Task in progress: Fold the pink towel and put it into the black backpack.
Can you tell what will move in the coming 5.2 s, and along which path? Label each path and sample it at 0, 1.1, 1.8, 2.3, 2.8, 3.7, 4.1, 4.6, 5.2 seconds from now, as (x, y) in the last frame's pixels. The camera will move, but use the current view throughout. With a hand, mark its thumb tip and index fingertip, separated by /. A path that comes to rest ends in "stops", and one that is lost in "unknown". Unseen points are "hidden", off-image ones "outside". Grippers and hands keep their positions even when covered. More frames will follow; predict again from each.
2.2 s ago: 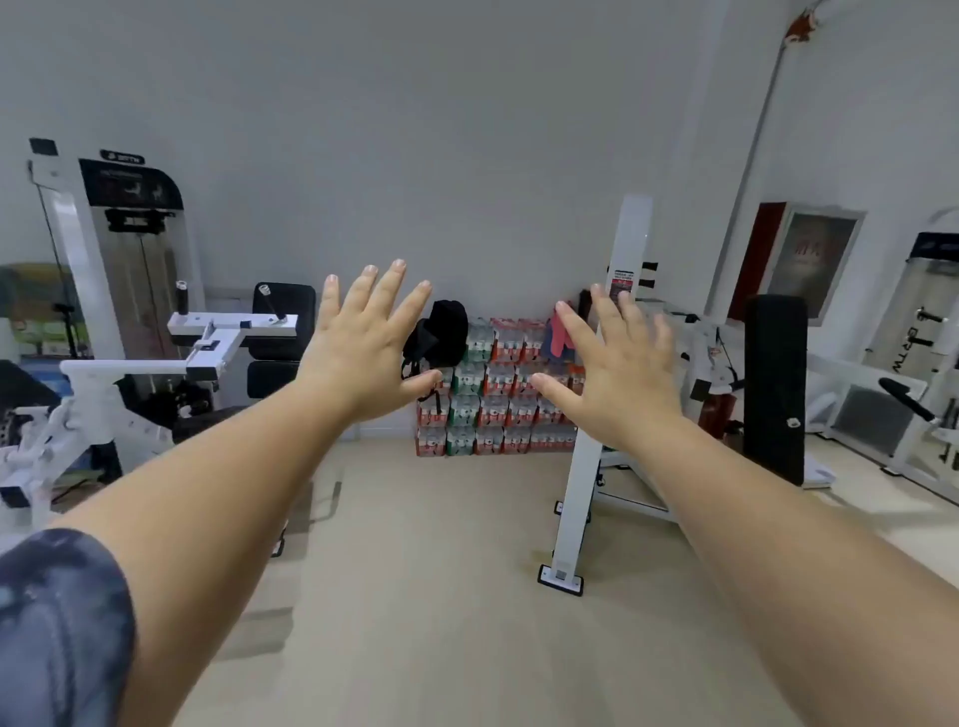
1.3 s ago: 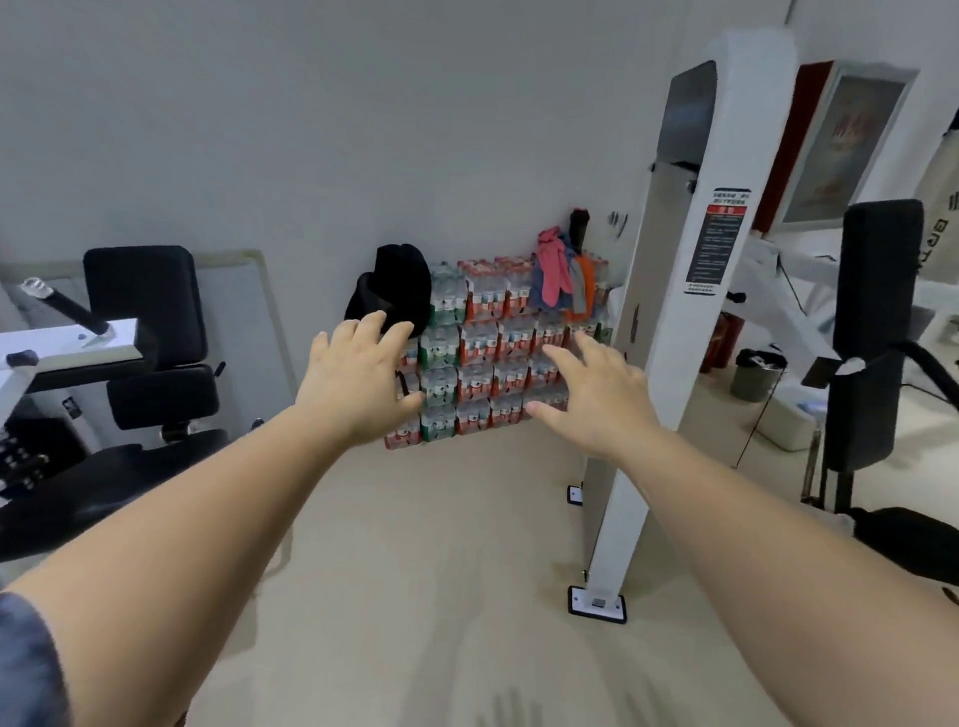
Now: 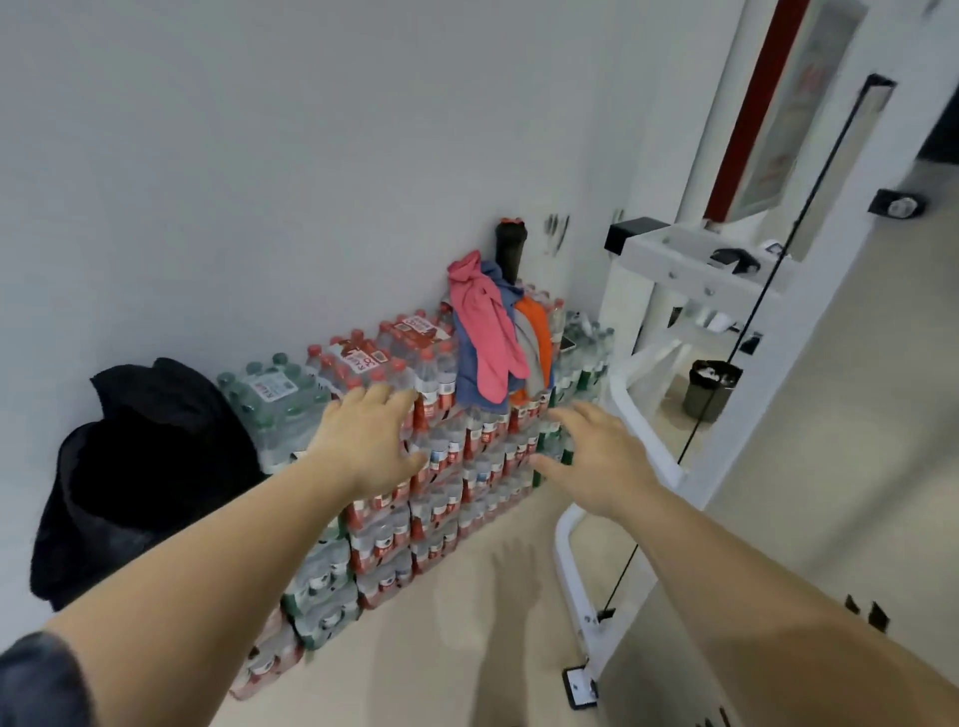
pink towel: (485, 325) (483, 313) (485, 307) (469, 302) (399, 371) (401, 384) (394, 370) stops
left hand: (429, 448)/(415, 382) (480, 301)/(480, 293) (497, 278)/(495, 283) (449, 265)/(448, 258) (361, 319)/(360, 321) (348, 346)/(345, 355) (339, 325)/(329, 321) (379, 345)/(341, 339) (322, 381)/(305, 388)
right hand: (533, 454)/(550, 404) (499, 296)/(504, 313) (504, 283)/(506, 284) (463, 261)/(464, 259) (443, 334)/(452, 332) (431, 315)/(427, 325) (417, 294)/(420, 298) (398, 337)/(395, 321) (396, 330)/(393, 319)

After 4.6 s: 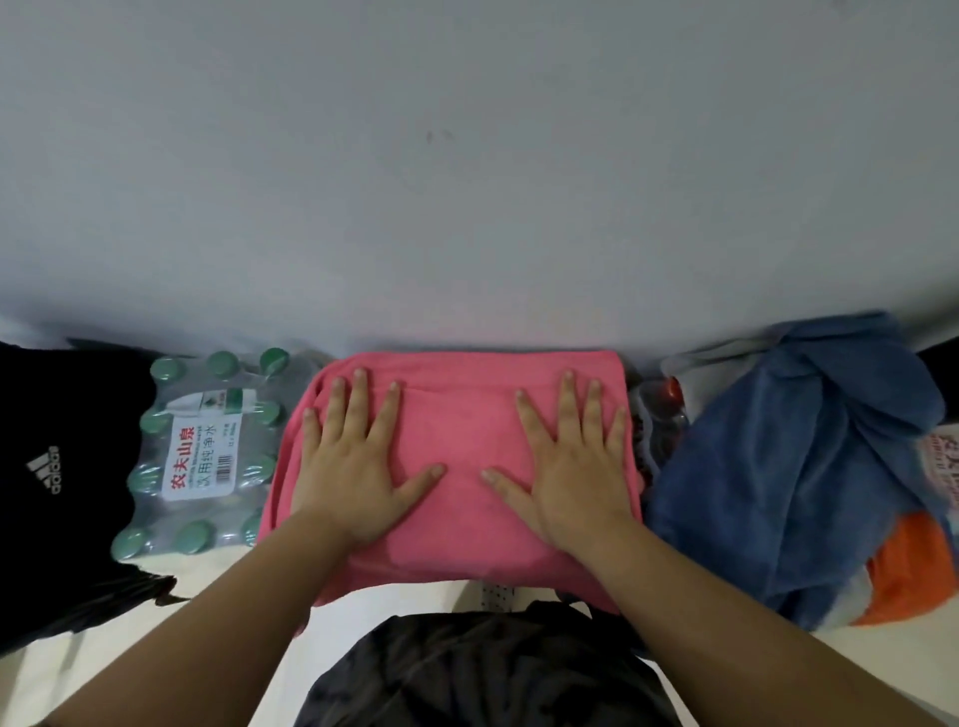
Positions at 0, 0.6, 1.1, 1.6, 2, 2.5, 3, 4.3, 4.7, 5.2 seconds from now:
pink towel: (462, 468) (461, 473) (449, 480) (367, 502) (347, 510) (325, 512) (265, 515) (457, 493) (469, 477) (483, 490)
left hand: (438, 460)/(390, 382) (262, 514)/(239, 500) (264, 515)/(253, 534) (173, 417)/(182, 442) (194, 432)/(208, 434) (145, 446)/(141, 461) (123, 474)/(121, 482) (427, 532)/(402, 518) (480, 578)/(499, 537) (439, 530)/(439, 516)
right hand: (488, 466)/(527, 389) (490, 455)/(524, 382) (303, 528)/(313, 448) (209, 471)/(225, 422) (205, 442)/(199, 458) (226, 410)/(207, 431) (173, 347)/(155, 355) (432, 336)/(419, 329) (513, 389)/(497, 351) (490, 419)/(500, 365)

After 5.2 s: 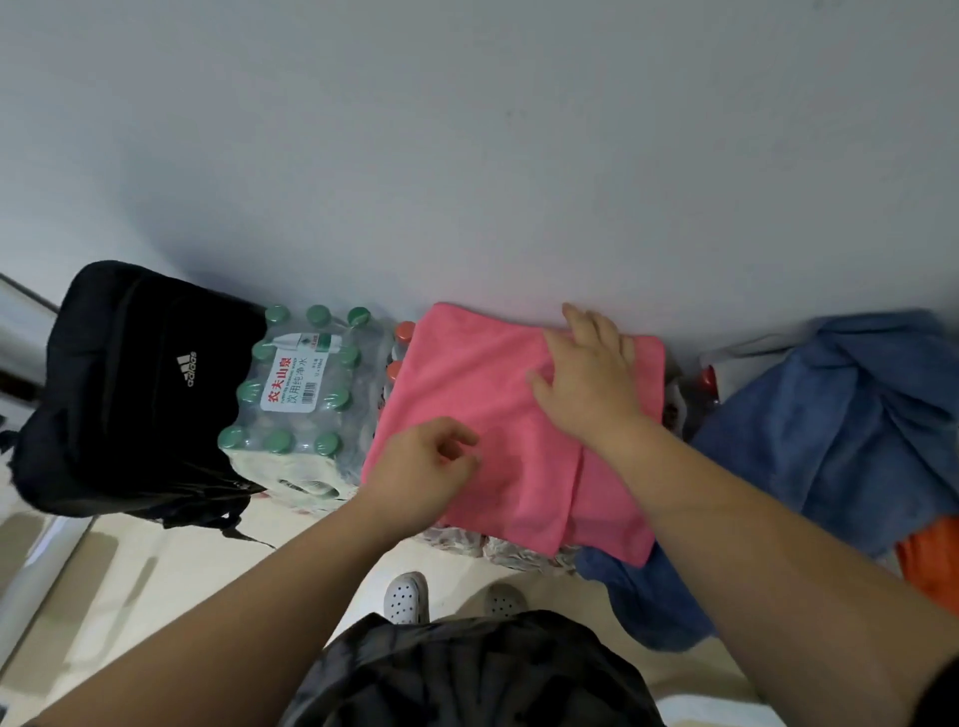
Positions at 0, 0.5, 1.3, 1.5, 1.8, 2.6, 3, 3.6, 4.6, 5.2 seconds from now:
pink towel: (517, 432) (516, 425) (394, 391) (357, 390) (352, 397) (364, 395) (364, 399) (358, 397) (405, 400) (394, 421)
left hand: (475, 454)/(477, 443) (384, 467)/(367, 460) (259, 453)/(247, 447) (219, 454)/(229, 442) (265, 438)/(259, 436) (399, 478)/(381, 475) (392, 477)/(390, 475) (339, 456)/(334, 463) (442, 466)/(448, 461) (322, 451)/(313, 412)
right hand: (530, 374)/(545, 333) (390, 357)/(405, 328) (272, 341)/(304, 298) (233, 354)/(256, 308) (323, 342)/(349, 313) (413, 407)/(423, 367) (406, 393)/(431, 362) (414, 331)/(416, 313) (473, 399)/(492, 347) (393, 452)/(420, 393)

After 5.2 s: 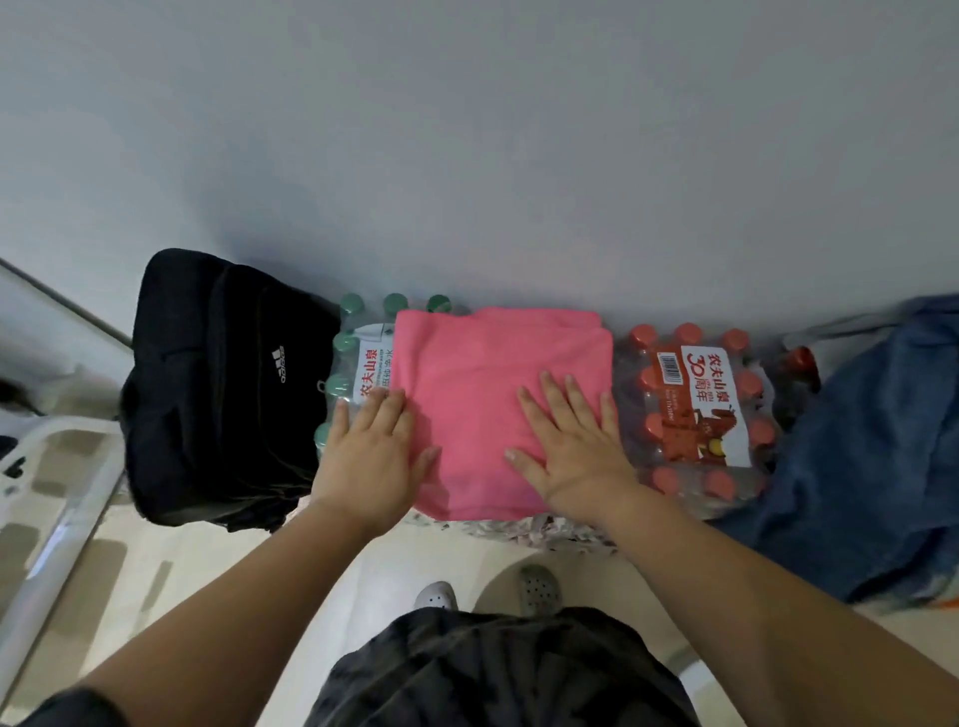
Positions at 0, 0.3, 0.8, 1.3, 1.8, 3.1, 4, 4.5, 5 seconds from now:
pink towel: (502, 412) (489, 437) (497, 438) (499, 437) (520, 446) (417, 556) (483, 398) (478, 375) (481, 388)
left hand: (433, 445)/(408, 406) (404, 468)/(395, 456) (408, 378)/(406, 373) (392, 391)/(395, 387) (394, 398)/(396, 392) (289, 480)/(285, 465) (378, 298)/(383, 297) (366, 346)/(370, 331) (373, 424)/(383, 410)
right hand: (509, 443)/(523, 382) (513, 483)/(525, 435) (570, 393)/(572, 374) (584, 391)/(595, 390) (622, 422)/(622, 412) (580, 536)/(575, 506) (586, 312)/(580, 308) (598, 348)/(593, 339) (573, 435)/(575, 422)

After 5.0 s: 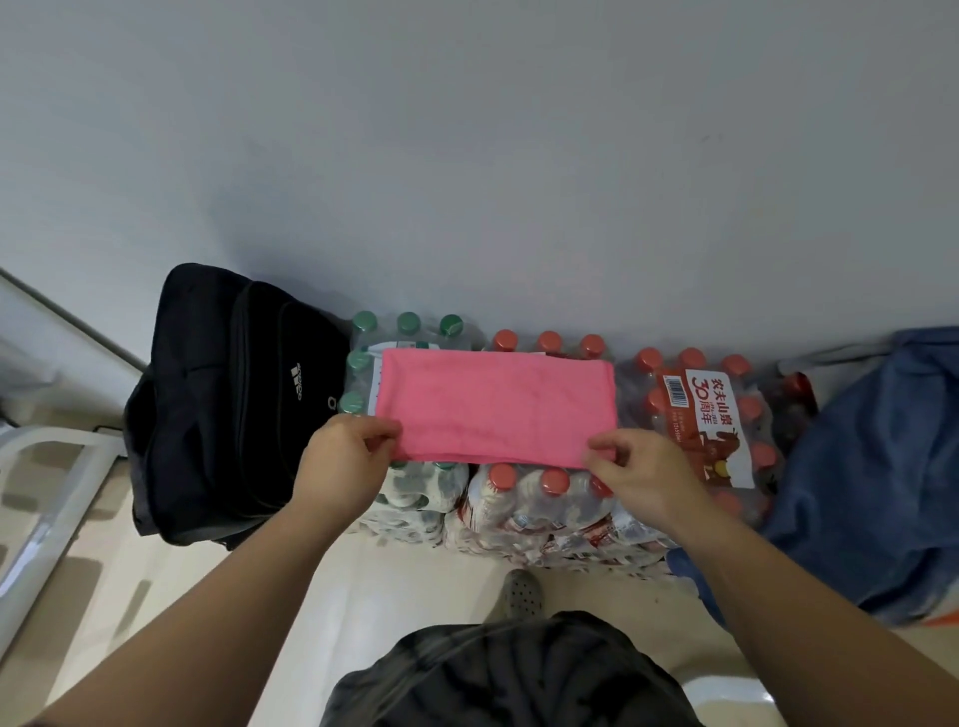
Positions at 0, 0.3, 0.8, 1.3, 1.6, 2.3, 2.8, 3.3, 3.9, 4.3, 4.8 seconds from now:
pink towel: (498, 408) (487, 406) (494, 406) (500, 407) (496, 408) (476, 398) (519, 395) (556, 399) (553, 400) (551, 404) (555, 424)
left hand: (390, 442)/(400, 429) (422, 392)/(422, 380) (457, 413)/(430, 353) (411, 409)/(398, 379) (413, 413)/(411, 382) (409, 379)/(412, 347) (479, 366)/(506, 324) (590, 393)/(603, 381) (623, 408)/(596, 355) (536, 407)/(495, 351) (516, 400)/(509, 344)
right hand: (588, 455)/(589, 442) (537, 392)/(544, 360) (523, 410)/(541, 349) (476, 421)/(483, 359) (475, 424)/(481, 369) (464, 407)/(480, 360) (547, 401)/(563, 376) (615, 392)/(599, 362) (629, 391)/(613, 375) (561, 394)/(536, 364) (583, 452)/(580, 395)

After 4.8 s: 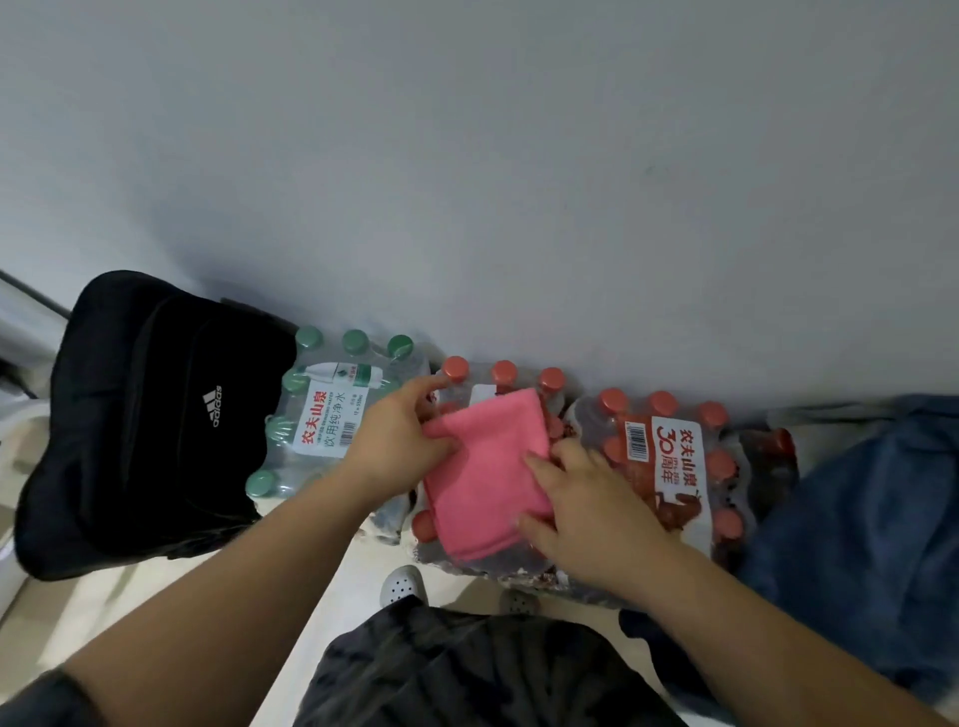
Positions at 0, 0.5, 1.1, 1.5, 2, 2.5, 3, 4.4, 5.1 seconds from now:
pink towel: (489, 472) (497, 461) (505, 416) (499, 438) (532, 442) (504, 453) (290, 471) (197, 405) (251, 405)
left hand: (451, 441)/(451, 376) (473, 467)/(477, 391) (493, 429)/(489, 374) (486, 511)/(479, 423) (522, 439)/(524, 385) (505, 467)/(528, 401) (291, 477)/(305, 431) (196, 419)/(203, 381) (254, 418)/(266, 381)
right hand: (509, 512)/(522, 441) (512, 464)/(504, 366) (514, 426)/(522, 370) (520, 503)/(524, 424) (543, 444)/(547, 404) (533, 431)/(526, 372) (327, 385)/(327, 369) (184, 460)/(221, 391) (187, 454)/(223, 393)

